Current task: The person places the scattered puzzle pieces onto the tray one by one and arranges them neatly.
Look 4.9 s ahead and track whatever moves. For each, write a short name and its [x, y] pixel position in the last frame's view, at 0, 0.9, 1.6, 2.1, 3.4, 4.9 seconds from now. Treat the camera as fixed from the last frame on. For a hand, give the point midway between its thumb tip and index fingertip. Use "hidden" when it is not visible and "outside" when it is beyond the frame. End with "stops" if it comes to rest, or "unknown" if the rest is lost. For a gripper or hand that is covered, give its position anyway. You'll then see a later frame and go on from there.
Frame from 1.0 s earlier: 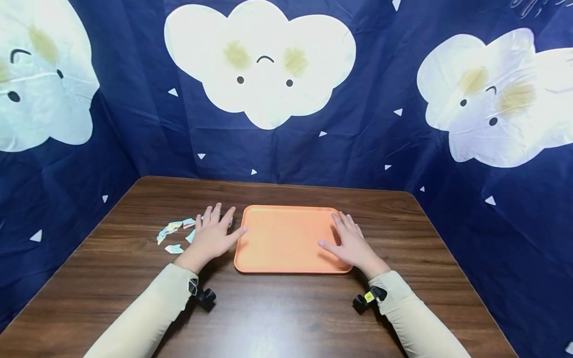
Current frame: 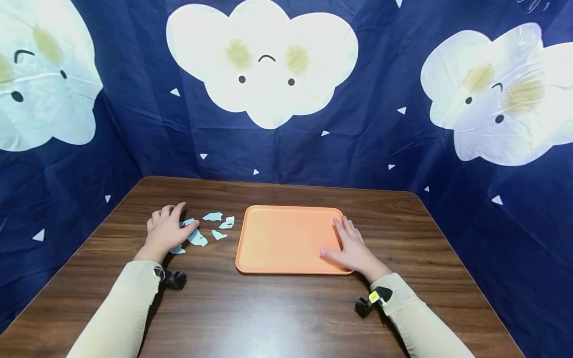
long puzzle piece with yellow pattern: [169, 230] [171, 227] [169, 223] [179, 214] [221, 209] [261, 210]
left hand: [182, 212] [167, 223] [163, 221] [170, 212] [214, 205] [256, 208]

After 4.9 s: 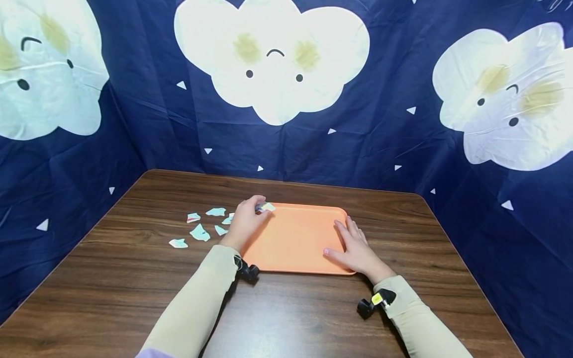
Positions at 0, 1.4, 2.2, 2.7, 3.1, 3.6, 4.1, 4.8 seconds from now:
left hand: [260, 205] [262, 206] [231, 209] [221, 208] [214, 206] [197, 210] [182, 213] [191, 223]

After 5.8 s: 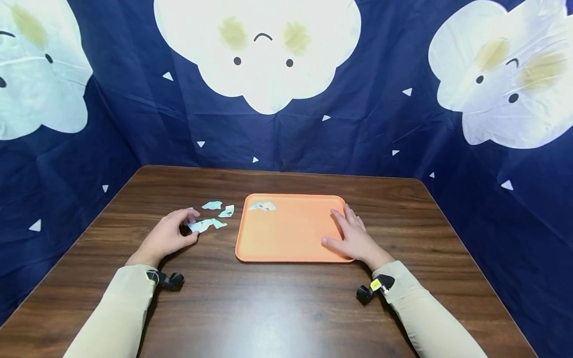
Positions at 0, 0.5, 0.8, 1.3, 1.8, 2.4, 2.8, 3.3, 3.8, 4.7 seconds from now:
wide light blue puzzle piece with dark mark: [201, 226] [202, 224] [202, 221] [211, 217] [225, 213] [249, 207] [261, 204] [277, 200] [286, 201] [289, 207]
left hand: [189, 225] [190, 224] [189, 220] [196, 216] [212, 213] [237, 205] [249, 200] [267, 196] [275, 196] [280, 199]

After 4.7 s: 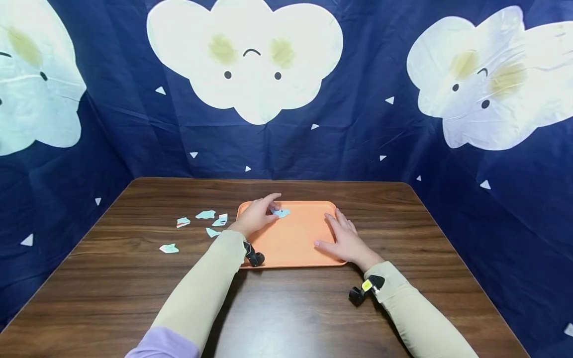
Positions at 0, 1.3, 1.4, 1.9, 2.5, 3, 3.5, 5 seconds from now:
plain light blue puzzle piece: [206, 215] [206, 215] [206, 215] [206, 215] [206, 215] [208, 213] [208, 212] [239, 207]
left hand: [272, 205] [233, 200] [227, 201] [215, 204] [200, 209] [200, 210] [198, 206] [232, 200]

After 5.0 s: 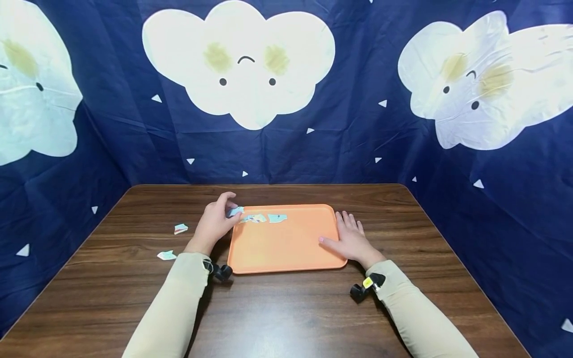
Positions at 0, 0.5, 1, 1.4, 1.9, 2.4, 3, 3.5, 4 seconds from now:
plain light blue puzzle piece: [235, 211] [250, 207] [266, 206] [275, 205] [284, 207] [293, 210] [297, 214] stops
left hand: [229, 204] [243, 200] [260, 199] [269, 198] [279, 201] [289, 203] [293, 209] stops

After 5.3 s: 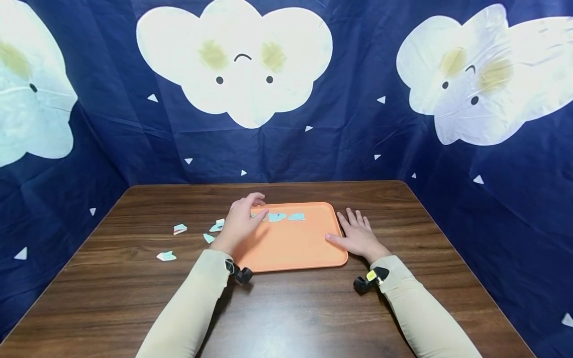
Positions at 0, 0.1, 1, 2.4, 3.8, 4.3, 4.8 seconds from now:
blue and white puzzle piece with dark spot: [218, 226] [218, 226] [218, 226] [218, 224] [240, 215] [257, 215] [272, 214]
left hand: [258, 203] [252, 203] [210, 214] [209, 219] [232, 211] [250, 209] [264, 209]

